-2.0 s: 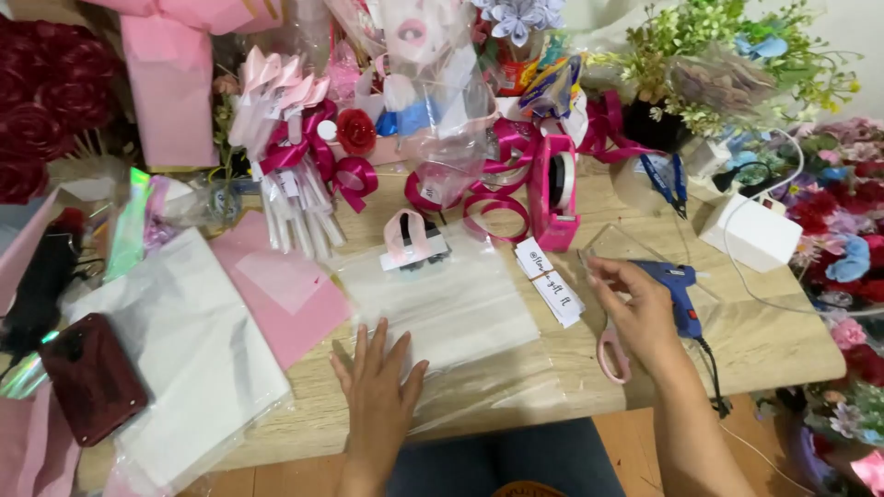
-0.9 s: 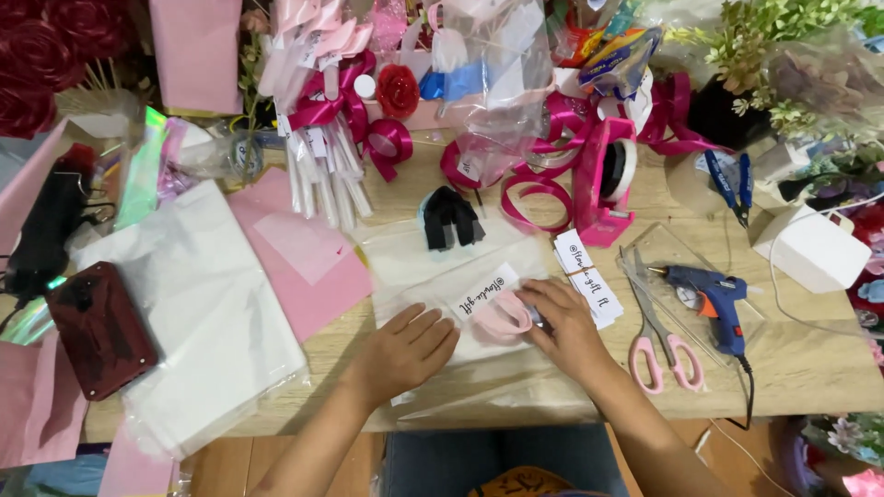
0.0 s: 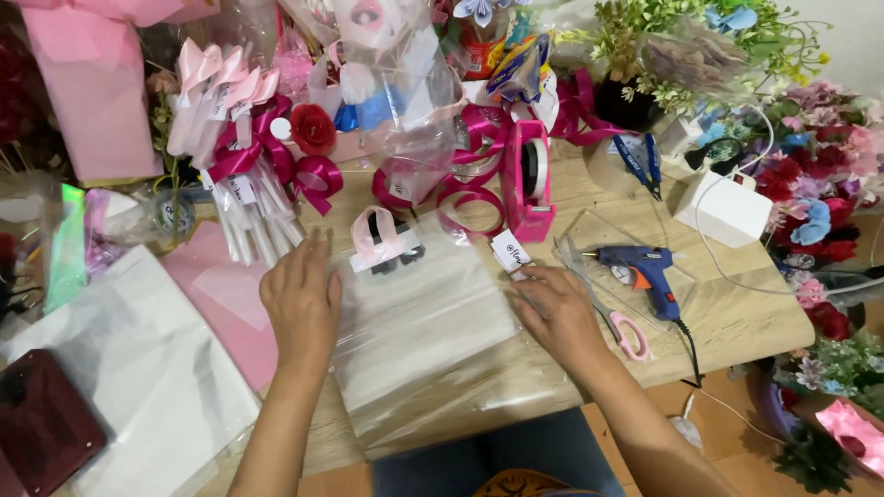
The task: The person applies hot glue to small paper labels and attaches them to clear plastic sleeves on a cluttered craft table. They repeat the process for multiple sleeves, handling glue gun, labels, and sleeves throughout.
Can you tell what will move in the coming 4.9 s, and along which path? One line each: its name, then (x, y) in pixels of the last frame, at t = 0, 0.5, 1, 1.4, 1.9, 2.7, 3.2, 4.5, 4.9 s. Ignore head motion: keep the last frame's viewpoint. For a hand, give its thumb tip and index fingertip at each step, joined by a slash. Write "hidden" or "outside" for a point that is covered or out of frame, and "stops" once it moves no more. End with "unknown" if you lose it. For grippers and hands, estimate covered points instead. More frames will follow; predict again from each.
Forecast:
rubber-banded bundle of white paper labels: (517, 260) (534, 282) (505, 313) (495, 297) (517, 302) (514, 305) (515, 301) (511, 261) (525, 268)
single white paper label with black script: hidden hidden hidden hidden hidden hidden hidden (586, 290) (575, 303)
left hand: (333, 273)/(324, 242) (495, 324)/(494, 314) (495, 302)/(510, 286) (508, 319)/(494, 277) (522, 318)/(519, 296) (527, 320)/(518, 295) (525, 318)/(518, 295) (514, 257)/(504, 248) (591, 312)/(561, 282)
right hand: (515, 301)/(512, 287) (560, 291)/(550, 268) (559, 315)/(556, 298) (521, 340)/(530, 319) (538, 331)/(547, 308) (543, 325)/(543, 303) (551, 315)/(558, 324) (606, 311)/(601, 316) (596, 314)/(599, 303)

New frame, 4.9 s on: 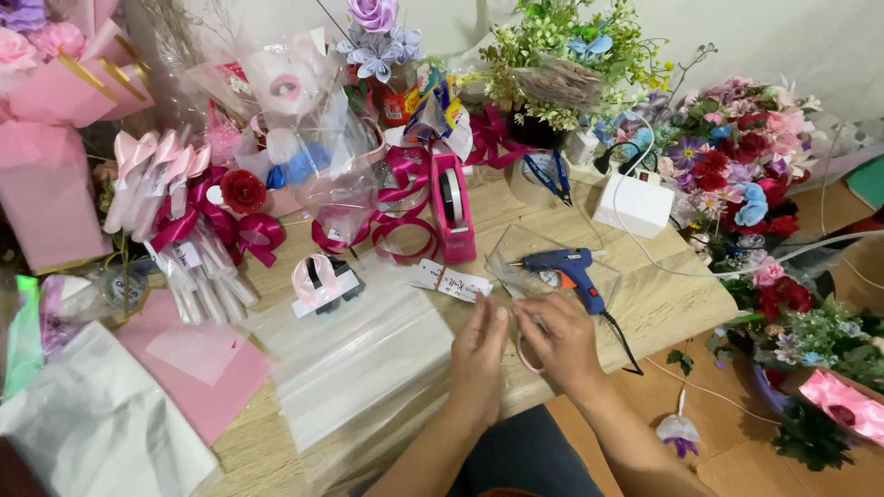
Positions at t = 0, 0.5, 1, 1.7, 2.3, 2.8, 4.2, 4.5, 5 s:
single white paper label with black script: (496, 309) (486, 326) (492, 323) (495, 307) stops
blue hot glue gun: (568, 264) (565, 263) (567, 261) (575, 282) (551, 310) stops
left hand: (503, 313)/(484, 292) (486, 327)/(490, 315) (487, 319)/(498, 315) (485, 307)/(491, 298) (484, 309)/(486, 294) (484, 309)/(487, 294) (487, 311)/(490, 293) (483, 310)/(487, 295) (478, 309)/(480, 292)
right hand: (514, 314)/(514, 304) (573, 296)/(588, 274) (582, 286)/(575, 283) (564, 301)/(567, 320) (538, 330)/(539, 347) (544, 335)/(550, 359) (540, 328)/(551, 361) (534, 327)/(537, 355) (533, 329)/(542, 367)

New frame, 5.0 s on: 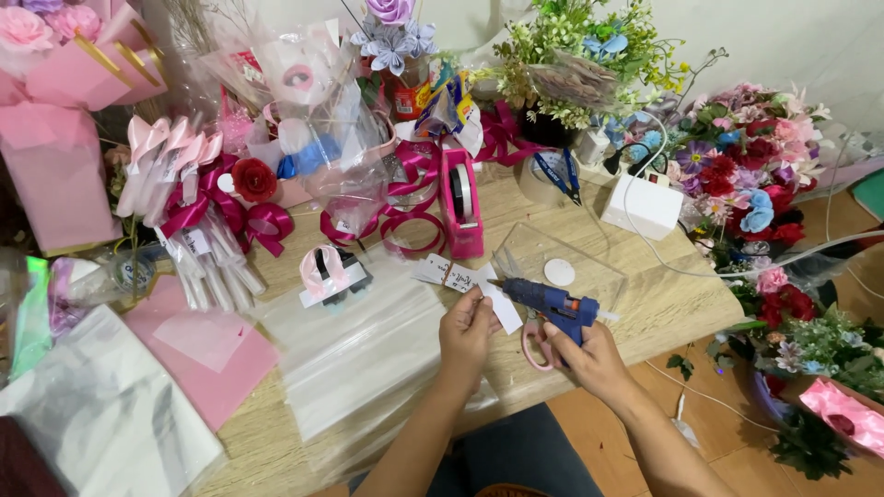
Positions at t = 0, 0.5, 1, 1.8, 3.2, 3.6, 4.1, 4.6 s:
single white paper label with black script: (499, 300) (492, 292) (475, 281) (471, 279) (381, 362) (359, 397) (370, 405) (342, 315)
blue hot glue gun: (559, 304) (561, 311) (564, 318) (563, 319) (569, 265) stops
left hand: (485, 300)/(487, 285) (480, 295)/(479, 282) (464, 287)/(466, 273) (465, 288)/(474, 277) (371, 358)/(378, 368) (357, 396)/(359, 405) (363, 403)/(363, 412) (280, 379)/(287, 368)
right hand: (540, 321)/(548, 359) (546, 328)/(557, 366) (551, 337)/(556, 368) (556, 343)/(558, 361) (573, 282)/(589, 272) (402, 339)/(397, 337) (388, 356)/(385, 355) (372, 284)/(375, 285)

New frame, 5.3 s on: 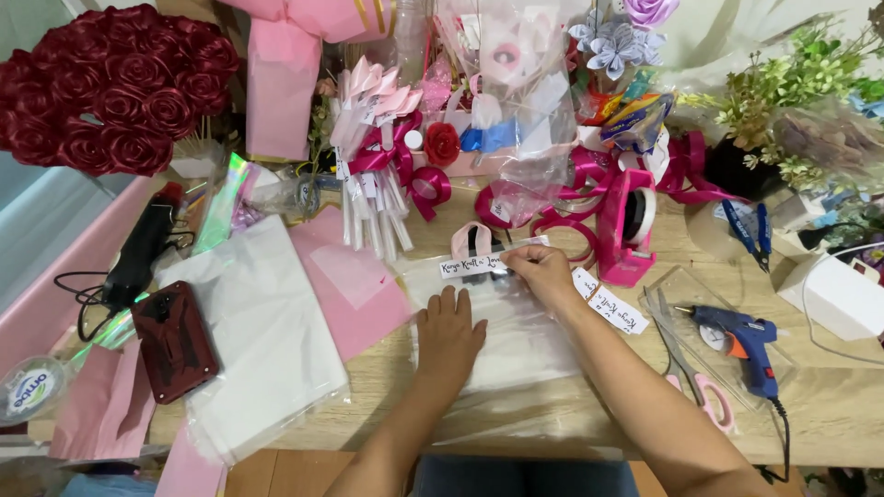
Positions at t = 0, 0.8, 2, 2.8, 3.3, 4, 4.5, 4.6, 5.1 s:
clear plastic sleeve with pink ribbon handle: (492, 351) (492, 351) (492, 351) (492, 351) (492, 351) (504, 367) (495, 334) (498, 331) (491, 327)
left hand: (482, 319)/(463, 293) (483, 323)/(466, 277) (491, 327)/(462, 281) (481, 370)/(450, 322) (480, 375)/(462, 324) (466, 457)/(472, 446) (429, 377)/(444, 376) (426, 356)/(431, 344) (412, 329)/(397, 306)
right hand: (503, 259)/(502, 258) (508, 263)/(507, 254) (484, 298)/(486, 263) (506, 311)/(506, 264) (574, 469)/(544, 422) (598, 441)/(581, 406) (593, 358)/(584, 330) (589, 326)/(591, 290) (562, 322)/(575, 269)

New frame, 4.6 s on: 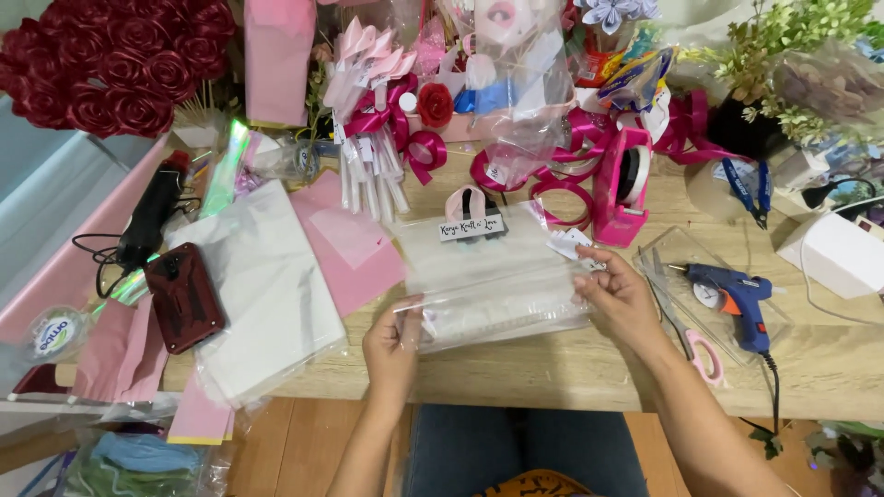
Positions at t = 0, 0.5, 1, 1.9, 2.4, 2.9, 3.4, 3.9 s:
clear plastic sleeve with pink ribbon handle: (490, 287) (483, 283) (482, 283) (503, 311) (510, 325) stops
single white paper label with black script: (471, 228) (469, 224) (469, 223) (492, 254) (501, 268) (508, 274) stops
left hand: (417, 305)/(421, 296) (404, 282)/(391, 261) (423, 284)/(411, 256) (481, 376)/(490, 375) (465, 394)/(490, 378) (483, 387)/(487, 389) (472, 388)/(487, 390) (465, 391)/(484, 391)
right hand: (578, 279)/(582, 244) (552, 276)/(567, 225) (552, 283)/(557, 249) (573, 370)/(565, 361) (572, 380)/(564, 366) (582, 385)/(571, 375) stops

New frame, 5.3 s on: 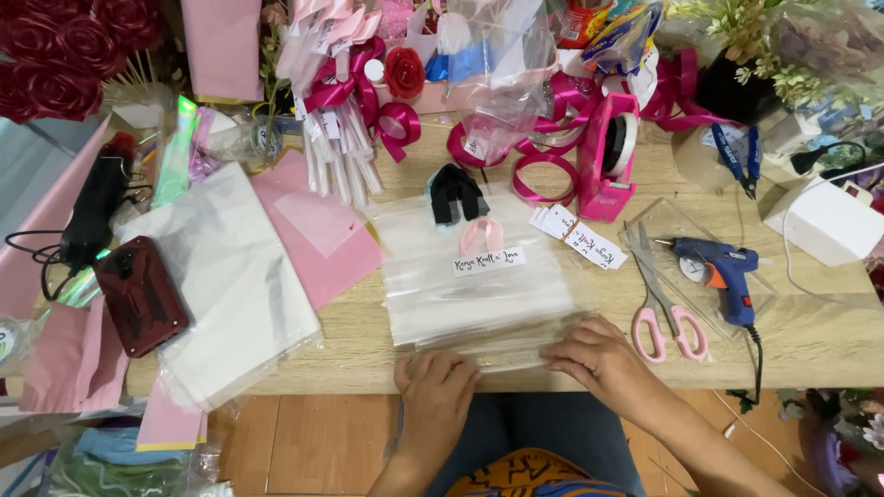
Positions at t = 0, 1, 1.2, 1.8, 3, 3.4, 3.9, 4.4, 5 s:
left hand: (475, 372)/(476, 375) (486, 383)/(504, 371) (495, 389)/(511, 378) (486, 374)/(501, 369) (465, 373)/(479, 377) (471, 373)/(480, 384) (462, 377)/(481, 372) stops
right hand: (549, 368)/(539, 352) (549, 343)/(539, 307) (538, 341)/(533, 310) (547, 369)/(538, 361) (551, 366)/(545, 357) (550, 374)/(549, 362) (549, 365)/(547, 357) (550, 363)/(542, 362) (542, 378)/(537, 368)

